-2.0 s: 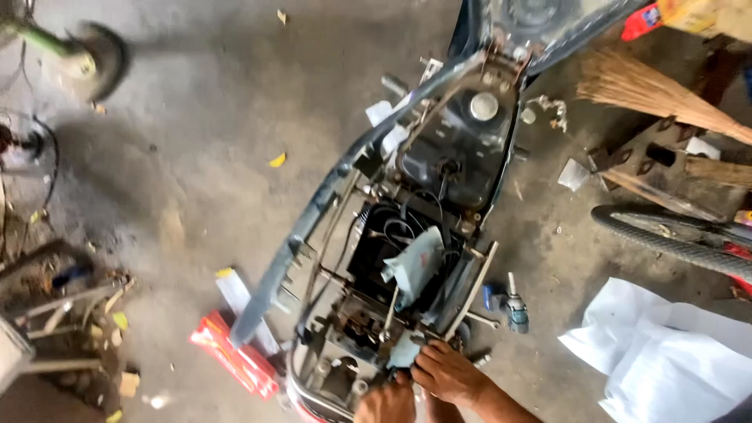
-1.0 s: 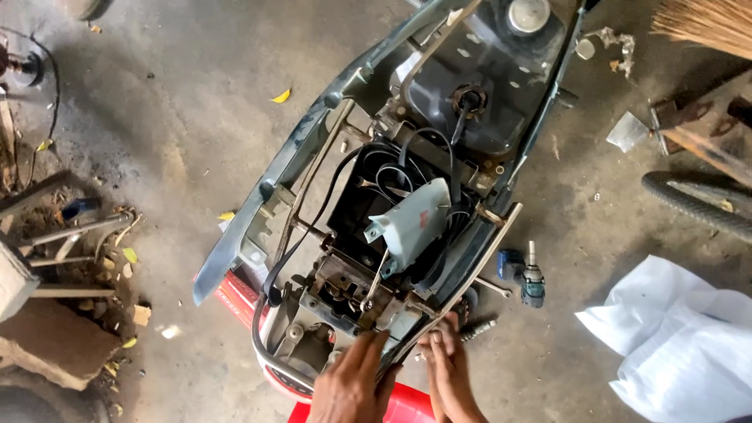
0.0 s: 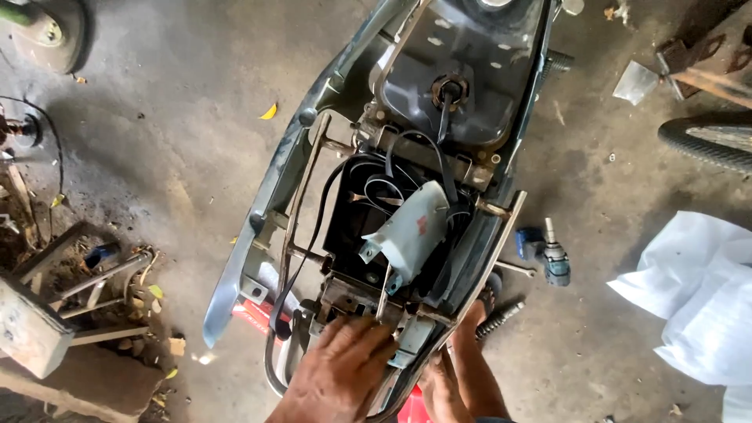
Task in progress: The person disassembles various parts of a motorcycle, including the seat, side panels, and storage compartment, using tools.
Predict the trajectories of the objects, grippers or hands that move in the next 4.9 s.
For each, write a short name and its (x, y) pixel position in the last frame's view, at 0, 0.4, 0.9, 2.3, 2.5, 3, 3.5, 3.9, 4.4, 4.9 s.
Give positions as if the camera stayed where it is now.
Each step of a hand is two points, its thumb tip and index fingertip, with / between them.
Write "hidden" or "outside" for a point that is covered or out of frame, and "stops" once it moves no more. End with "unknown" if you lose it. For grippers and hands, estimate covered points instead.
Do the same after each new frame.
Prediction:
dark blue left side panel with teal and purple decal: (296, 127) (296, 127) (296, 127) (296, 127) (296, 127) (296, 127) (296, 127) (296, 127) (296, 127) (311, 131)
dark blue right side panel: (505, 182) (502, 185) (502, 178) (496, 176) (494, 179) (506, 187) (493, 190) (466, 192) (578, 97) (578, 97)
left hand: (386, 374)/(396, 342) (392, 367)/(387, 352) (387, 361)/(390, 344) (392, 380)/(386, 345) (400, 381)/(387, 344) (397, 374)/(402, 331) (391, 347)/(385, 328) (349, 302)/(346, 291) (294, 269)/(283, 248) (248, 217)/(254, 186)

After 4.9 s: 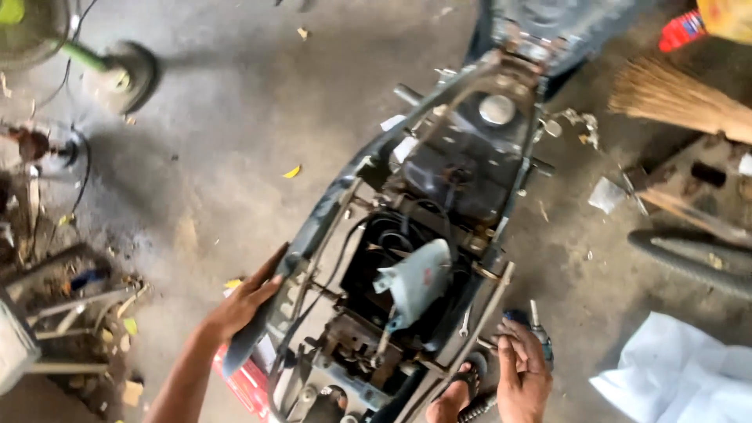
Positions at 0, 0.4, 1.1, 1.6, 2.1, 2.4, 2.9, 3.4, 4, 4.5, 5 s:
dark blue left side panel with teal and purple decal: (335, 202) (348, 201) (362, 175) (365, 171) (366, 178) (367, 180) (367, 184) (368, 178) stops
left hand: (279, 276)/(283, 247) (297, 267)/(308, 253) (296, 280)/(308, 256) (302, 282)/(308, 254) (311, 290)/(314, 259) (314, 296)/(316, 267) (306, 322)/(307, 274) (306, 340)/(303, 276) (314, 304)/(317, 279) (329, 319)/(313, 264) (313, 297)/(314, 268)
right hand: (505, 340)/(509, 322) (445, 219)/(442, 201) (378, 174)/(363, 163) (372, 174)/(363, 164) (375, 176)/(366, 169) (372, 177)/(367, 172) (378, 178)/(370, 174) (380, 175)/(371, 170) (371, 176)/(368, 172) (376, 176)/(365, 164) (380, 176)/(372, 167)

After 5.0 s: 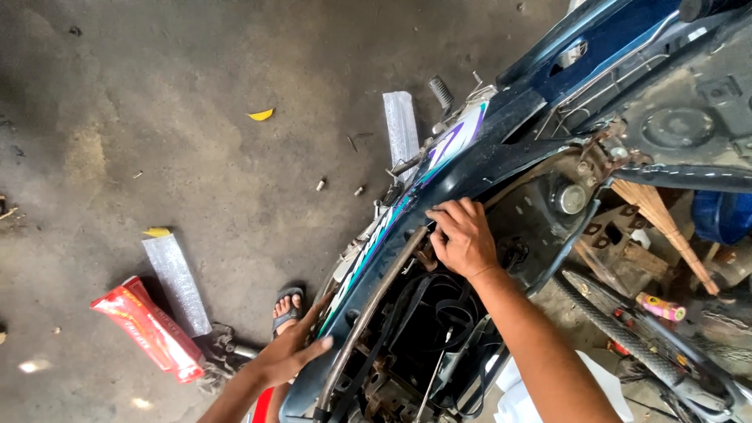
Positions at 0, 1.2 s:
dark blue left side panel with teal and purple decal: (410, 210) (429, 204)
left hand: (335, 343)/(326, 296) (342, 292)/(335, 278)
right hand: (438, 226)/(431, 214) (444, 230)/(451, 220)

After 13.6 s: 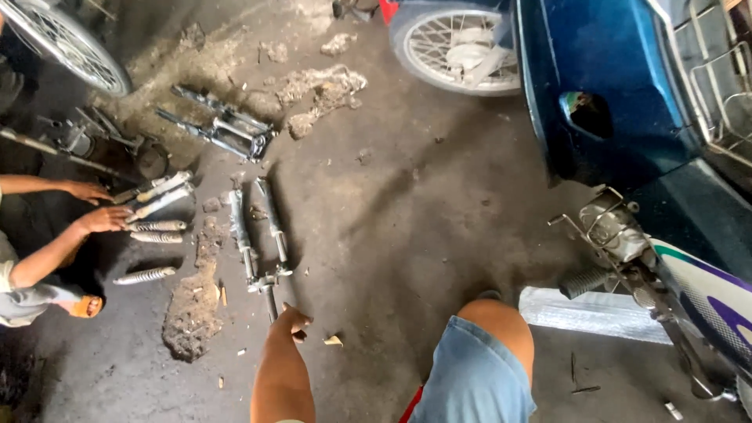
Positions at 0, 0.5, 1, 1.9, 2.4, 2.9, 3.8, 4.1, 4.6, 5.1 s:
dark blue left side panel with teal and purple decal: (719, 253) (719, 253) outside outside outside outside outside outside outside outside
left hand: (315, 319)/(281, 300) (348, 258)/(352, 261) unknown

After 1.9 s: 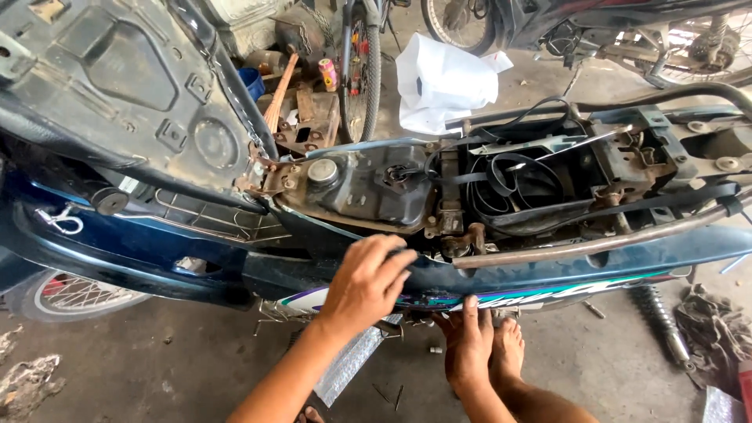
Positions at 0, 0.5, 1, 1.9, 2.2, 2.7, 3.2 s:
dark blue left side panel with teal and purple decal: (452, 286) (456, 282) (476, 280) (487, 276) (491, 271) (471, 273) (471, 280)
left hand: (412, 275)/(416, 260) (396, 266)/(391, 238) (394, 259)/(396, 234) (326, 262)/(318, 244) (288, 248)/(280, 234) (321, 255)/(295, 234) (334, 269)/(300, 238)
right hand: (476, 300)/(467, 294) (477, 299)/(476, 300) (487, 299)/(478, 290) (484, 305)/(477, 283) (448, 325)/(460, 324) (280, 226)/(282, 173) (291, 225)/(292, 195)

